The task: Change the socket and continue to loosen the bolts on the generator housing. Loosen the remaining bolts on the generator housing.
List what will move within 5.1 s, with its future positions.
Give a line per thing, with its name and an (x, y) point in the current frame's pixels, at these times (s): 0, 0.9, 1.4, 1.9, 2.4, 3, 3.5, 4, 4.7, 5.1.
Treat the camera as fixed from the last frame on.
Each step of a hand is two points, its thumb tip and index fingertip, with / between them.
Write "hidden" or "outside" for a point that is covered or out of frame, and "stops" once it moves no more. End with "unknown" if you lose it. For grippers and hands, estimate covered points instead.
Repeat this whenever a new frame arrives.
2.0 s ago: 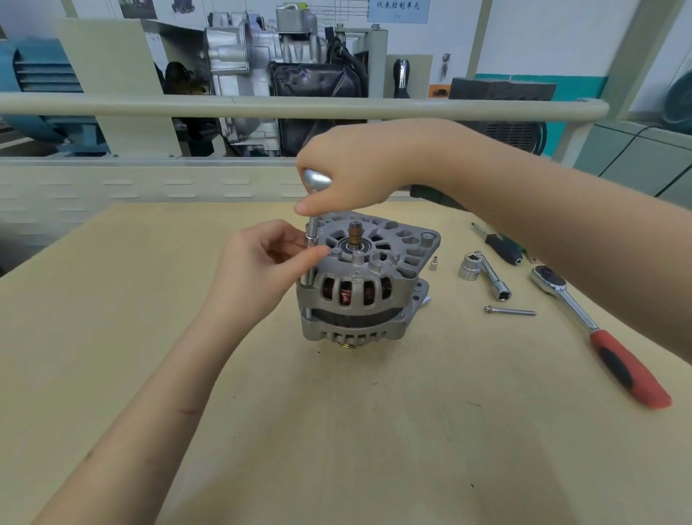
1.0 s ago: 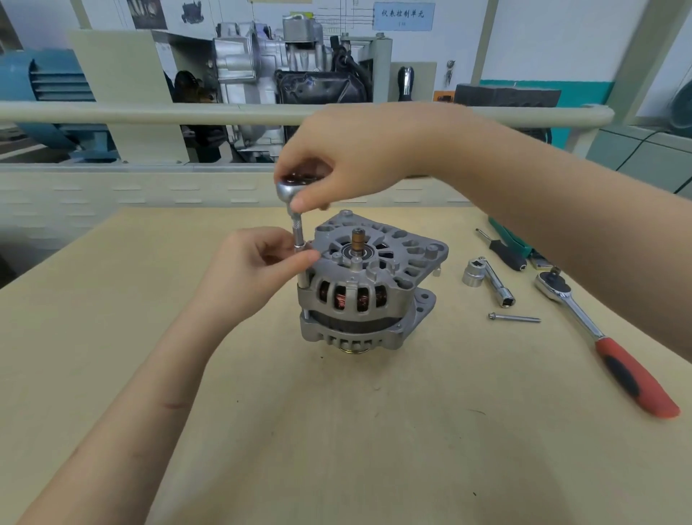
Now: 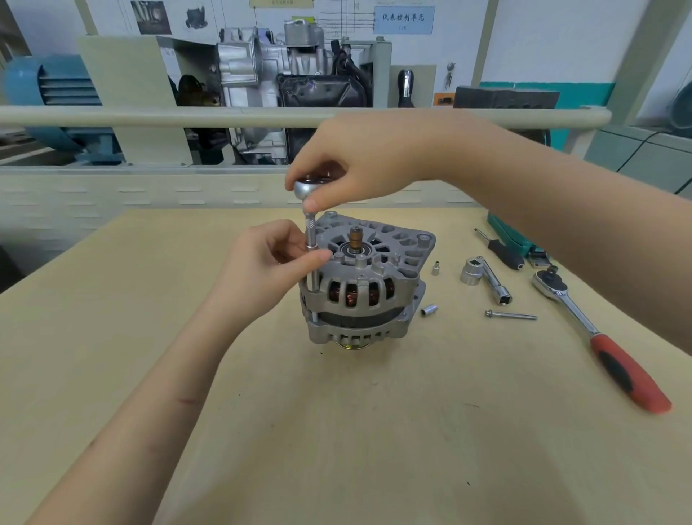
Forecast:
green-handled ratchet wrench: (309, 189) (429, 223) (575, 184) (508, 222) (512, 230) (554, 239) (552, 250) (554, 271) (524, 226) (489, 225)
long chrome socket: (313, 267) (320, 209) (280, 278) (259, 314) (257, 313) (376, 317) (488, 320) stops
short chrome socket: (428, 311) (428, 311) (428, 311) (428, 311) (428, 311) (428, 311) (451, 315) (484, 321) (430, 240) (397, 238)
left hand: (331, 250)/(310, 259) (335, 199)/(341, 224) (159, 235)/(172, 238) (263, 306)/(248, 304) (256, 307)/(247, 309) (466, 312)/(469, 299) (436, 311)/(432, 299) (484, 326)/(487, 314) (438, 239)/(448, 251) (417, 215)/(424, 250)
right hand: (294, 202)/(302, 204) (315, 177)/(332, 173) (557, 81)/(573, 82) (474, 140)/(486, 146) (479, 147)/(490, 156) (515, 152)/(534, 162) (513, 166)/(529, 176) (513, 192)/(528, 201) (454, 193)/(481, 193) (423, 197)/(450, 197)

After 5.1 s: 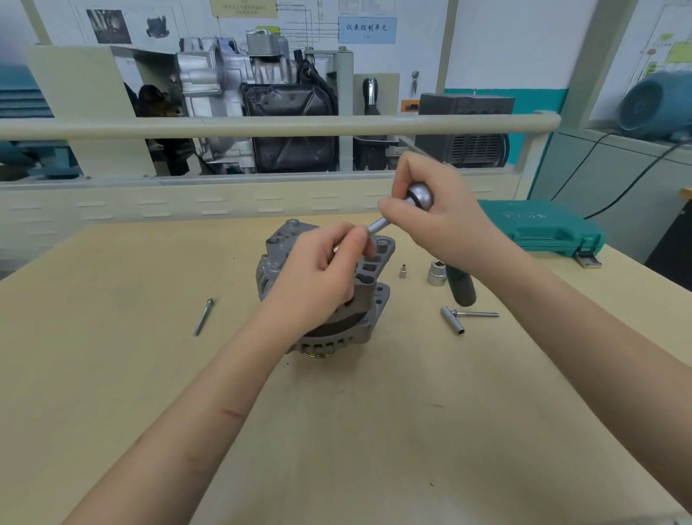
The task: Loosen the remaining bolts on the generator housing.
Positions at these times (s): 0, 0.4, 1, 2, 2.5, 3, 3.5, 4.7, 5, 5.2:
green-handled ratchet wrench: (435, 229) (361, 199) (280, 230) (276, 228) (269, 228) (263, 229) (263, 226) (257, 225) stops
short chrome socket: (344, 246) (315, 259) (270, 289) (276, 294) (276, 295) (275, 295) (273, 295) (268, 292) stops
left hand: (365, 222)/(373, 257) (248, 193)/(287, 209) (257, 298)/(269, 288) (281, 282)/(282, 286) (285, 289)/(280, 289) (287, 281)/(276, 297) (284, 285)/(267, 298) (281, 278)/(261, 292) (284, 277)/(258, 287) (280, 274)/(255, 287)
right hand: (372, 204)/(395, 203) (329, 214)/(344, 209) (262, 248)/(269, 239) (265, 248)/(245, 239) (264, 240)/(248, 230) (258, 242)/(249, 233) (257, 240)/(245, 231) (245, 241)/(237, 229) (238, 239)/(243, 231) (235, 242)/(239, 231)

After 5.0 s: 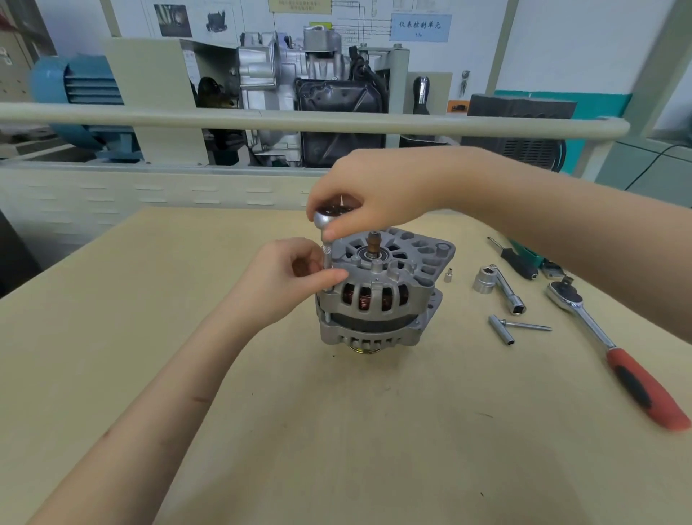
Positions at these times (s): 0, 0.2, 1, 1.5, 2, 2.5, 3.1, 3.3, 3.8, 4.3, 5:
green-handled ratchet wrench: (328, 217) (325, 217) (328, 213) (323, 216) (319, 216) (320, 215) (401, 228) (322, 214) stops
left hand: (346, 270)/(322, 279) (342, 267)/(320, 278) (335, 268)/(325, 280) (339, 268)/(308, 289) (325, 266)/(330, 269) (332, 264)/(327, 280) (339, 264)/(314, 279) (338, 267)/(318, 282) stops
right hand: (311, 230)/(311, 223) (308, 233)/(307, 222) (316, 226)/(275, 191) (306, 228)/(279, 198) (319, 219)/(307, 212) (314, 220)/(312, 211) (303, 219)/(333, 212) (314, 219)/(306, 214) (314, 221)/(312, 218) (305, 218)/(326, 217) (311, 220)/(305, 212)

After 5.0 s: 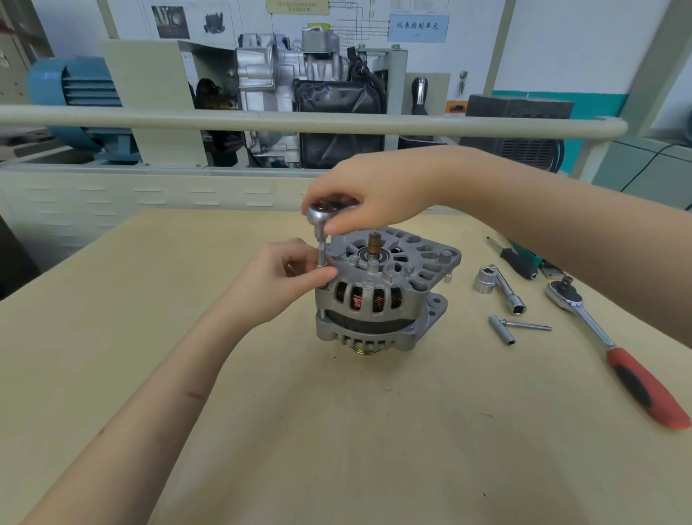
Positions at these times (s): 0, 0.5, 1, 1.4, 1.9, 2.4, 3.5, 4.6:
green-handled ratchet wrench: (322, 213) (321, 213) (408, 219) (408, 215) (400, 232) (320, 213) stops
right hand: (311, 221)/(306, 213) (307, 224)/(329, 216) (304, 223)/(349, 218) (304, 226)/(341, 217) (300, 223)/(344, 210) (308, 219)/(329, 220) (307, 220)/(339, 219) (315, 217)/(310, 207)

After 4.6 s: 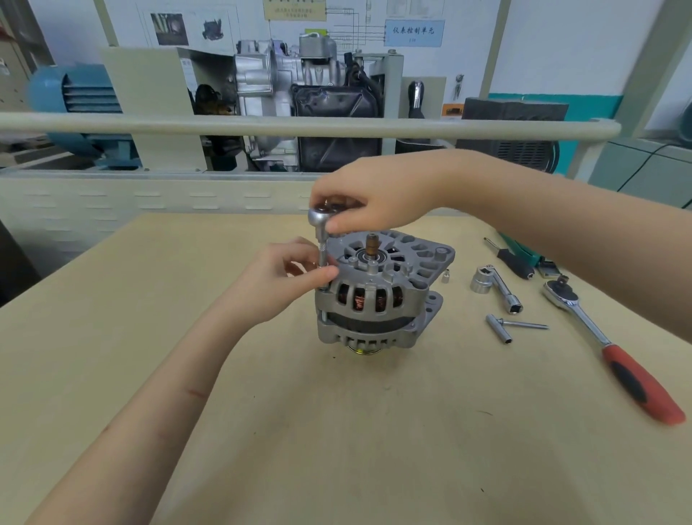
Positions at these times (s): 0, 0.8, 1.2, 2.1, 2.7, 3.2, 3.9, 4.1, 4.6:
green-handled ratchet wrench: (322, 215) (321, 215) (318, 215) (325, 215) (400, 232) (318, 211) (400, 224) (322, 216) (320, 214)
left hand: (337, 270)/(331, 277) (338, 268)/(324, 276) (338, 268)/(316, 274) (341, 272)/(337, 274) (341, 264)/(321, 275) (334, 265)/(322, 277) (337, 265)/(319, 275) (341, 267)/(320, 280) (337, 266)/(322, 283)
right hand: (313, 219)/(309, 210) (313, 218)/(325, 214) (305, 216)/(330, 213) (317, 222)/(327, 216) (309, 221)/(341, 214) (304, 216)/(324, 213) (304, 217)/(336, 209) (313, 221)/(307, 213) (313, 220)/(317, 210)

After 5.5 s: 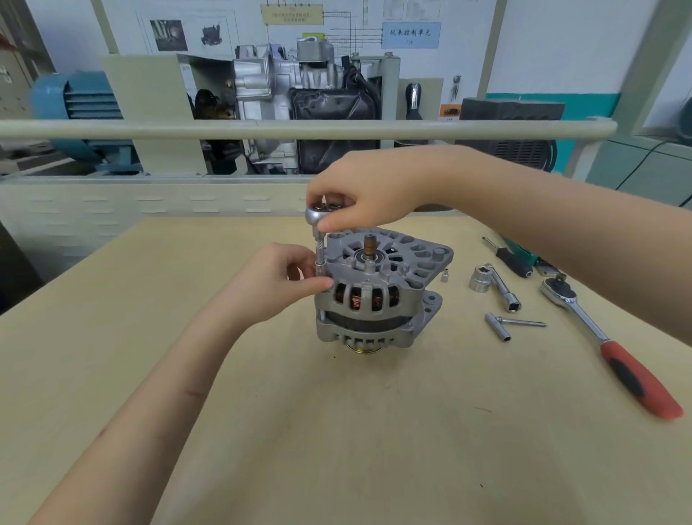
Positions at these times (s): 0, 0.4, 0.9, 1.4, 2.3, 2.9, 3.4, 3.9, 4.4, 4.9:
green-handled ratchet wrench: (319, 214) (316, 213) (314, 212) (318, 212) (398, 223) (322, 214) (320, 212) (396, 224) (319, 212) (326, 207)
left hand: (332, 278)/(319, 284) (325, 278)/(312, 287) (325, 266)/(320, 275) (330, 265)/(316, 278) (336, 268)/(310, 283) (336, 270)/(323, 273) (337, 270)/(319, 279) (338, 266)/(312, 277) (337, 265)/(316, 272) (334, 262)/(327, 270)
right hand: (310, 221)/(310, 213) (308, 223)/(316, 218) (306, 221)/(317, 220) (307, 220)/(321, 214) (299, 223)/(321, 209) (315, 221)/(317, 219) (307, 217)/(314, 211) (297, 217)/(317, 210) (306, 218)/(309, 210) (318, 213)/(283, 191)

